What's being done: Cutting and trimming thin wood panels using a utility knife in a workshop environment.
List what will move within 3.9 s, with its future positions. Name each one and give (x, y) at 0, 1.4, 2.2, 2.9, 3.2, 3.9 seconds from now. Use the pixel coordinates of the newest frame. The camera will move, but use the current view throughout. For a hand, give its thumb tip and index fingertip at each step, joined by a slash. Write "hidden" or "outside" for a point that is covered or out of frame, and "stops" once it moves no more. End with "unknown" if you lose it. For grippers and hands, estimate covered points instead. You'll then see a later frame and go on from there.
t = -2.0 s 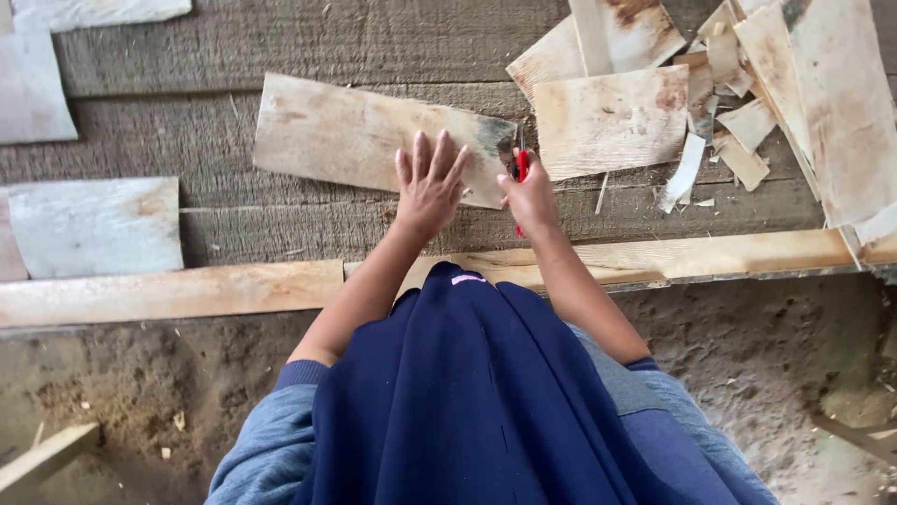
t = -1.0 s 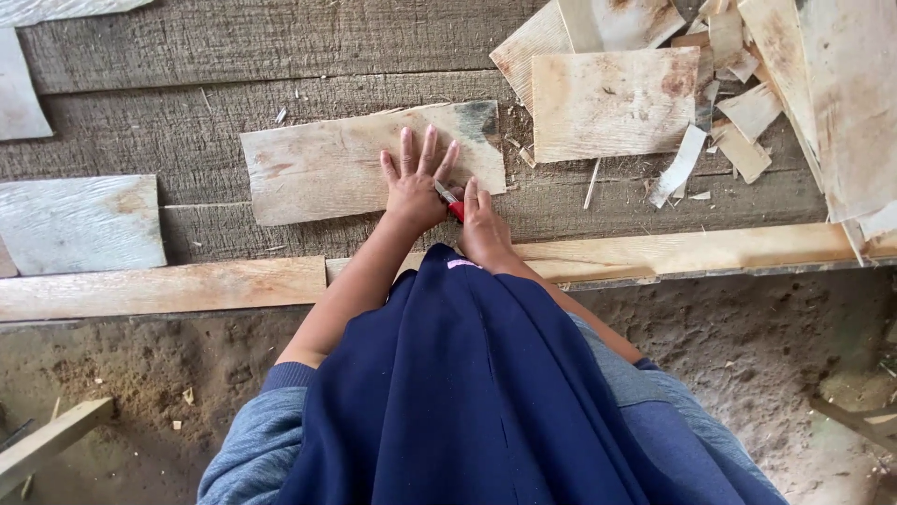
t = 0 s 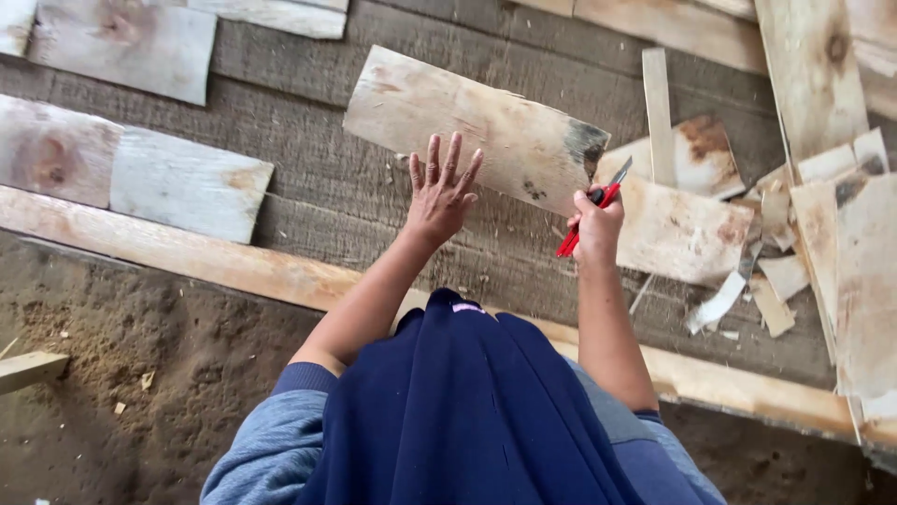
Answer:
red utility knife: (597, 206) (572, 129) (572, 128) (574, 119) stops
long wood panel with dark corner: (475, 129) (438, 71) (441, 68) (438, 61) stops
left hand: (470, 196)/(480, 153) (423, 112)/(400, 73) (424, 107)/(402, 68) stops
right hand: (580, 192)/(592, 190) (550, 123)/(565, 113) (552, 123)/(567, 113) (552, 117)/(569, 99) stops

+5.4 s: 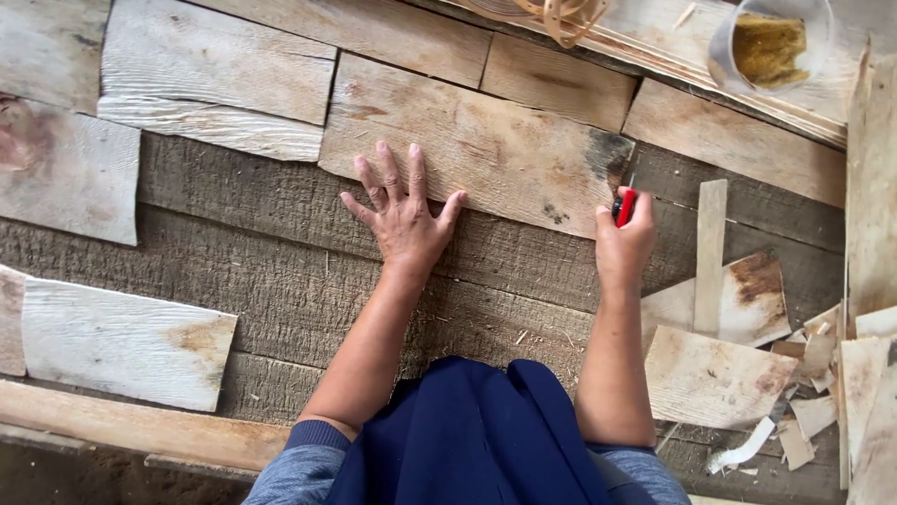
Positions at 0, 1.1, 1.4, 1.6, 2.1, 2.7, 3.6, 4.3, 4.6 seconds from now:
red utility knife: (625, 208) (630, 208) (629, 207) (631, 205) (632, 201) (632, 202) (637, 202) (589, 247) (613, 292)
long wood panel with dark corner: (474, 146) (474, 148) (475, 147) (477, 147) (479, 144) (478, 145) (481, 143) (529, 73) (529, 73)
left hand: (460, 197)/(416, 150) (461, 197)/(413, 148) (461, 198)/(412, 147) (463, 197)/(414, 146) (454, 186)/(407, 143) (446, 184)/(402, 145) (443, 185)/(405, 143) (525, 250)/(539, 222) (590, 312)/(603, 275)
right hand: (601, 208)/(619, 190) (604, 209)/(628, 182) (604, 208)/(627, 183) (606, 207)/(629, 182) (606, 206)/(630, 182) (607, 205)/(629, 180) (609, 204)/(634, 178) (567, 247)/(577, 244) (598, 298)/(614, 285)

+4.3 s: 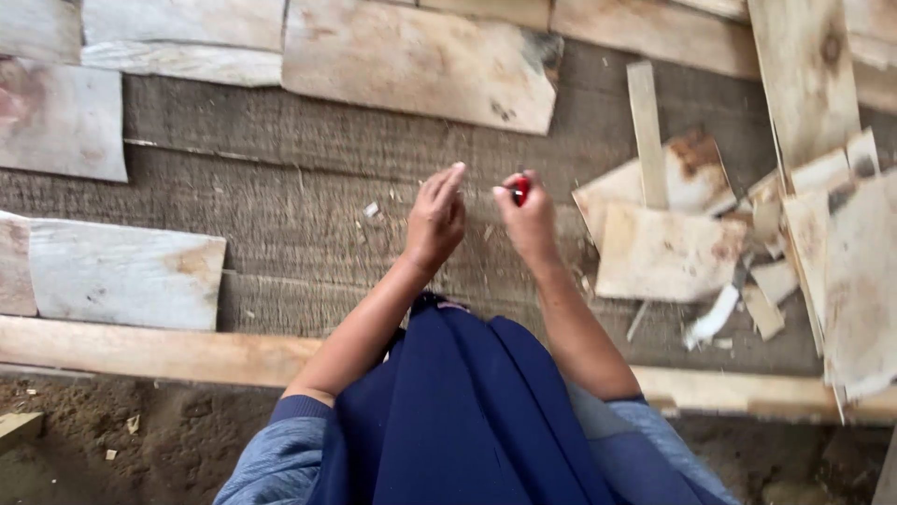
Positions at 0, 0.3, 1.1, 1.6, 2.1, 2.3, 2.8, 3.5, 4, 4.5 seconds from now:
red utility knife: (519, 189) (550, 233) (639, 226) (524, 181) (444, 172) (431, 171) (411, 163) (389, 147) (385, 145) (373, 155)
short wood panel with brown stain: (669, 254) (669, 254) (651, 240) (388, 190) (307, 161) (295, 148) (259, 126) (205, 118) (199, 112) (185, 124)
left hand: (456, 198)/(463, 166) (532, 256)/(539, 219) (530, 216)/(529, 209) (332, 191)/(331, 183) (261, 188)/(246, 160) (266, 205)/(255, 168) (246, 188)/(220, 151) (284, 181)/(261, 130) (292, 177)/(261, 127) (293, 168)/(248, 129)
right hand: (498, 192)/(508, 188) (537, 241)/(550, 226) (620, 231)/(637, 218) (501, 172)/(512, 153) (420, 164)/(433, 149) (410, 161)/(422, 148) (393, 153)/(397, 138) (360, 138)/(374, 123) (359, 137)/(373, 121) (350, 150)/(355, 135)

